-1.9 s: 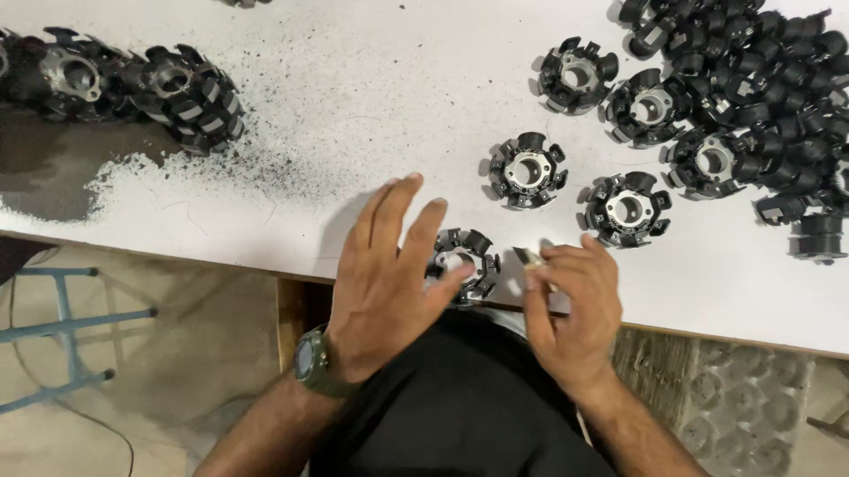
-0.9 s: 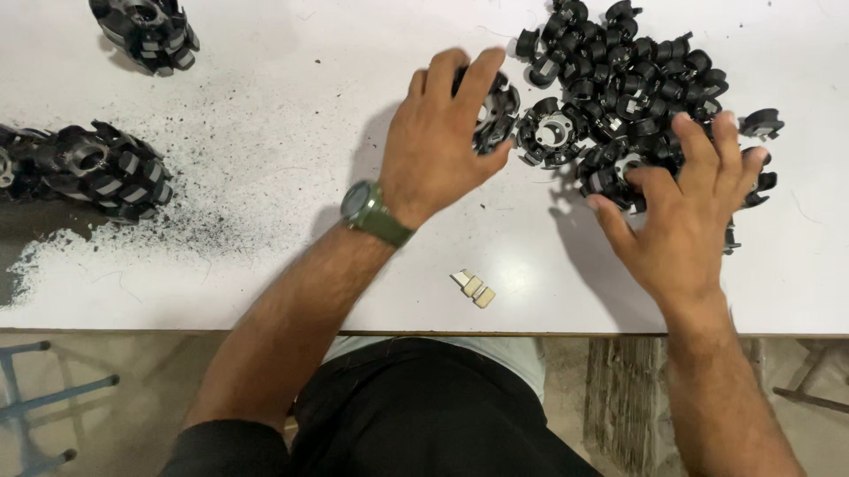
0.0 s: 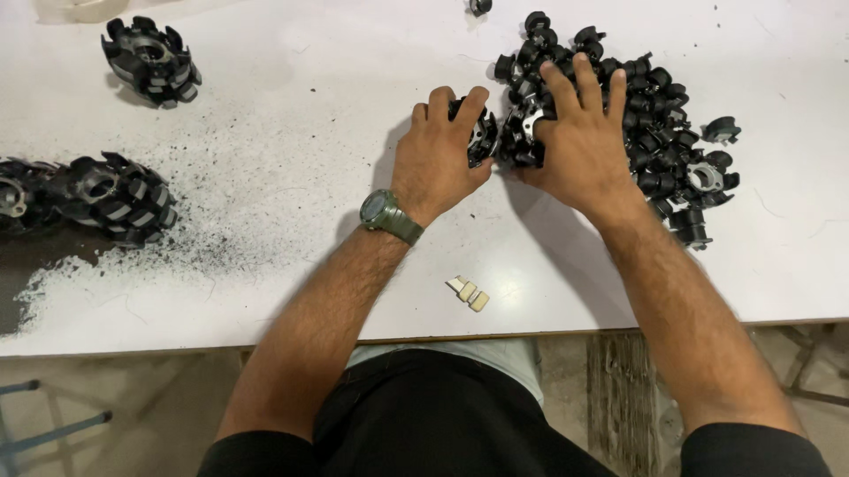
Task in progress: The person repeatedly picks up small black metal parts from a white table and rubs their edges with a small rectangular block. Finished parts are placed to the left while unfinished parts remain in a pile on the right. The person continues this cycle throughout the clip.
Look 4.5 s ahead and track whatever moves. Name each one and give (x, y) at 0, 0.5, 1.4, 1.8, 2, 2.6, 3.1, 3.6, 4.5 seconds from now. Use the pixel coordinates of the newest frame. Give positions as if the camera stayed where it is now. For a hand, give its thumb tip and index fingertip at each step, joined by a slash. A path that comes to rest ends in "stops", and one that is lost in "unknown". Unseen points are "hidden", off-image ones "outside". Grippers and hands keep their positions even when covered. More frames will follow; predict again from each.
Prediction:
small blade with cream rectangular handle: (468, 293) (468, 293) (468, 293) (468, 293) (468, 293) (327, 316) (483, 274) (488, 272) (448, 287)
black stator core with metal hub: (471, 131) (535, 198) outside (795, 89) hidden hidden hidden hidden hidden
black stator core with metal hub: (475, 138) (539, 206) hidden hidden hidden hidden hidden hidden hidden
black stator core with metal hub: (535, 127) (663, 280) outside (756, 152) stops
black stator core with metal hub: (475, 146) (538, 216) hidden hidden hidden hidden hidden hidden hidden
black stator core with metal hub: (525, 146) (630, 270) outside (753, 153) hidden hidden hidden hidden hidden
black stator core with metal hub: (529, 138) (645, 275) outside (771, 149) hidden hidden hidden hidden hidden
black stator core with metal hub: (101, 189) (101, 189) (101, 189) (101, 189) (101, 189) (279, 226) (295, 260) (417, 291) (421, 294)
black stator core with metal hub: (119, 203) (119, 203) (119, 203) (119, 203) (119, 203) (289, 234) (303, 267) (275, 267) (275, 267)
black stator core with metal hub: (138, 216) (138, 216) (138, 216) (138, 216) (138, 216) (295, 242) (306, 276) hidden hidden
left hand: (486, 167)/(481, 92) (540, 249)/(557, 163) (796, 163)/outside (571, 218)/(574, 192) (343, 212)/(326, 180) (290, 250)/(261, 166) (330, 290)/(294, 185) (430, 314)/(412, 258) (414, 325)/(411, 301)
right hand: (510, 174)/(543, 151) (613, 305)/(663, 298) (796, 181)/outside (641, 265)/(669, 241) (505, 310)/(517, 274) (352, 317)/(354, 303) (488, 284)/(503, 266) (490, 291)/(504, 266) (450, 298)/(455, 282)

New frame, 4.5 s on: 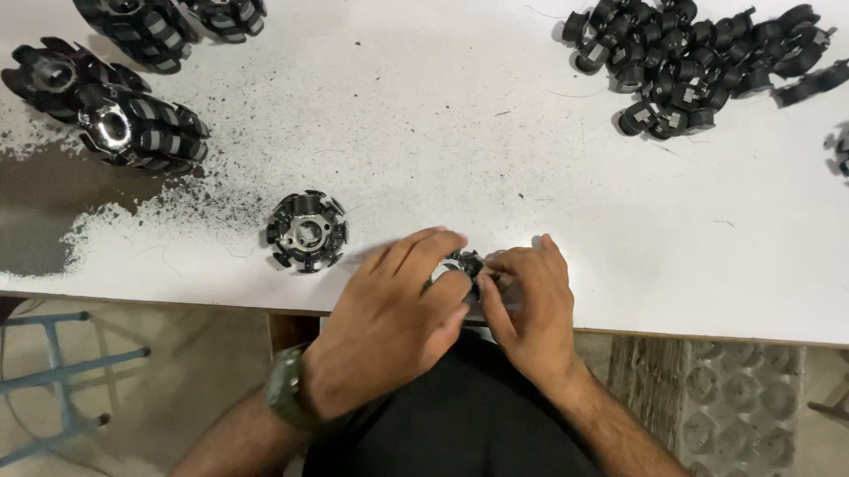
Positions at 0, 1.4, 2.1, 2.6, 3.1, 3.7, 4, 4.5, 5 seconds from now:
small blade with cream rectangular handle: (488, 272) (486, 291) (482, 298) (482, 298) (470, 289) (491, 283) (494, 281) (492, 282) (481, 295)
left hand: (447, 308)/(446, 282) (456, 287)/(446, 282) (459, 298)/(453, 285) (452, 289)/(445, 286) (451, 285)/(445, 282) (450, 275)/(440, 258) (445, 275)/(443, 254) (444, 278)/(446, 264) (442, 278)/(441, 267)
right hand: (486, 281)/(493, 265) (480, 298)/(487, 284) (477, 304)/(480, 289) (477, 307)/(489, 294) (479, 299)/(478, 288) (479, 281)/(487, 271) (480, 280)/(487, 269) (479, 283)/(484, 271) (470, 294)/(475, 280)

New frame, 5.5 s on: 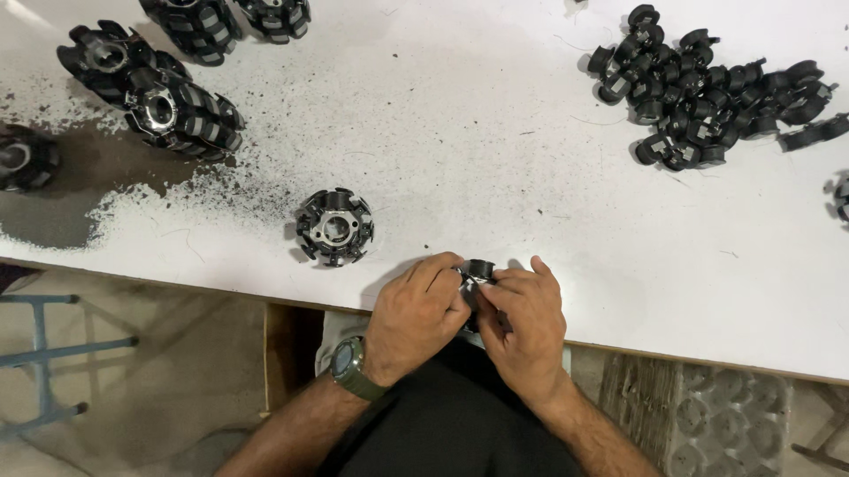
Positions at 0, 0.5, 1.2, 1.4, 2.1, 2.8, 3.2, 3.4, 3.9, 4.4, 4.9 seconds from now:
small blade with cream rectangular handle: (488, 290) (612, 241) (498, 295) (496, 295) (491, 300) (490, 295) (485, 295) (484, 293) (495, 288) (500, 284) (494, 300)
black stator core with metal hub: (472, 289) (591, 248) (631, 235) stops
black stator core with metal hub: (334, 227) (338, 222) (457, 288) (454, 286) (457, 285) (459, 281) (458, 282) (457, 283) (456, 283) (459, 284) (466, 290)
left hand: (452, 290)/(451, 282) (375, 249)/(312, 175) (457, 290)/(446, 283) (418, 301)/(409, 293) (456, 285)/(454, 271) (461, 283)/(454, 282) (458, 284)/(454, 283) (455, 282)/(450, 279) (450, 274)/(444, 259) (447, 281)/(451, 267) (453, 277)/(453, 266)
right hand: (479, 300)/(484, 288) (603, 247)/(620, 239) (486, 293)/(494, 281) (485, 294)/(491, 280) (479, 302)/(488, 285) (479, 298)/(487, 286) (477, 297)/(479, 287) (480, 296)/(483, 284) (482, 287)/(490, 277) (486, 284)/(494, 271) (478, 302)/(485, 285)

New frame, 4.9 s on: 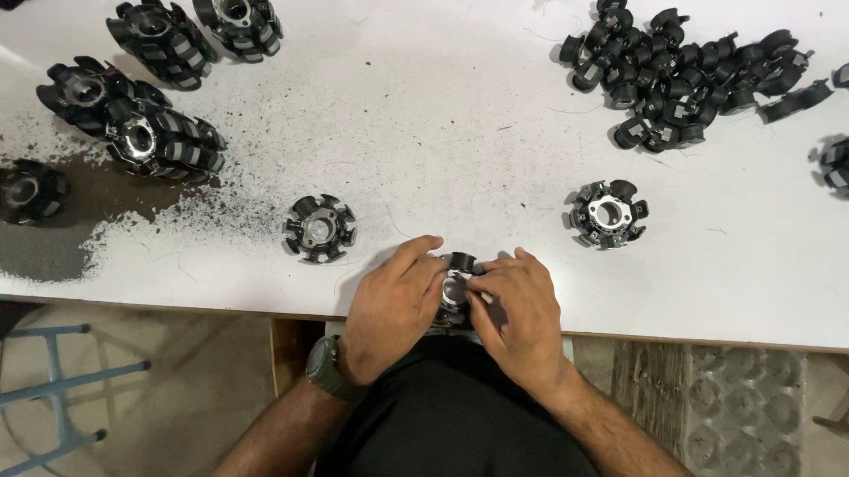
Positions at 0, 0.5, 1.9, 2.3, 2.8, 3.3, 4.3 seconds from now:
small blade with cream rectangular handle: (484, 295) (480, 297) (449, 270) (438, 262) (437, 263) (435, 264) (453, 256)
black stator core with metal hub: (455, 288) (456, 288) (652, 174) stops
black stator core with metal hub: (318, 228) (318, 228) (404, 258) (402, 256) (406, 254) stops
left hand: (442, 276)/(441, 265) (434, 284)/(435, 274) (408, 260)/(400, 256) (405, 261)/(403, 251) (410, 254)/(404, 254) (409, 257)/(403, 255) (395, 251)/(395, 239)
right hand: (469, 298)/(473, 281) (468, 296)/(469, 280) (447, 277)/(450, 264) (432, 266)/(430, 250) (430, 266)/(433, 253) (427, 265)/(427, 252) (440, 257)/(445, 244)

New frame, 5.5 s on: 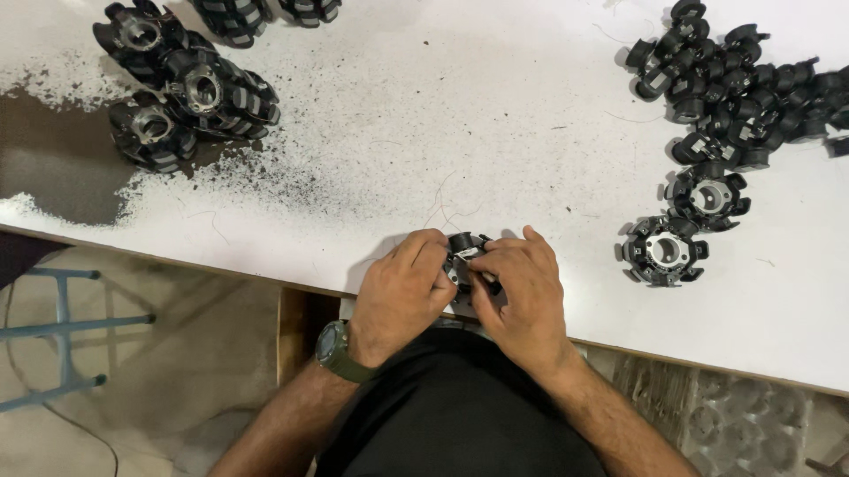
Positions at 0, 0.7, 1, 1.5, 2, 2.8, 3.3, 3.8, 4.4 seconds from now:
small blade with cream rectangular handle: (483, 274) (490, 268) (479, 272) (473, 268) (597, 278) (785, 309) (780, 312) (807, 314) (779, 289)
black stator core with metal hub: (663, 250) (663, 250) (663, 250) (663, 250) (663, 250) (705, 269) (817, 217) outside outside
black stator core with metal hub: (708, 197) (708, 197) (708, 197) (708, 197) (708, 197) (708, 197) (799, 226) outside outside
black stator core with metal hub: (464, 266) (462, 270) (462, 269) (460, 268) (592, 274) (744, 260) outside outside outside
left hand: (437, 267)/(440, 252) (443, 273)/(444, 255) (443, 272)/(444, 253) (444, 273)/(445, 256) (471, 260)/(452, 205) (679, 304)/(688, 235) (777, 249)/(802, 183) (562, 227)/(549, 161) (253, 71)/(179, 63)
right hand: (473, 278)/(474, 264) (482, 273)/(485, 259) (470, 279)/(472, 266) (472, 276)/(472, 267) (588, 281)/(593, 272) (781, 326)/(794, 325) (773, 330)/(786, 332) (792, 317)/(847, 320) (777, 284)/(820, 283)

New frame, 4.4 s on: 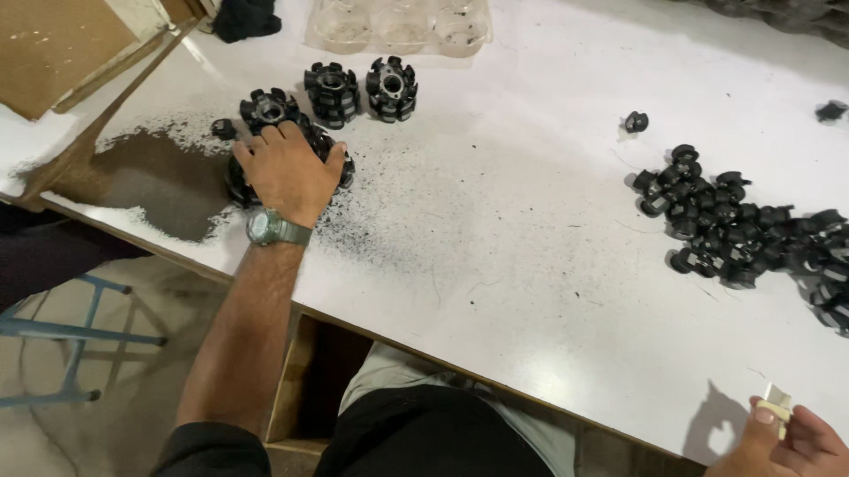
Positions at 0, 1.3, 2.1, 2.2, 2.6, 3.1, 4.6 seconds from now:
small blade with cream rectangular handle: (773, 407) (746, 391) (562, 377) (553, 371) (542, 374) (536, 375) (545, 370)
black stator core with metal hub: (302, 152) (417, 252) (520, 339) (516, 344) (513, 345) stops
stack of black stator cores: (329, 167) (431, 267) (425, 273) stops
left hand: (340, 151)/(288, 137) (433, 286)/(413, 206) (520, 370)/(531, 333) (518, 358)/(520, 335) (511, 351)/(513, 338) (509, 355)/(510, 345) (508, 343)/(511, 324)
right hand: (772, 401)/(812, 406) (744, 401)/(771, 405) (558, 382)/(573, 366) (545, 376)/(561, 361) (530, 372)/(540, 358) (527, 371)/(537, 358) (536, 365)/(547, 360)

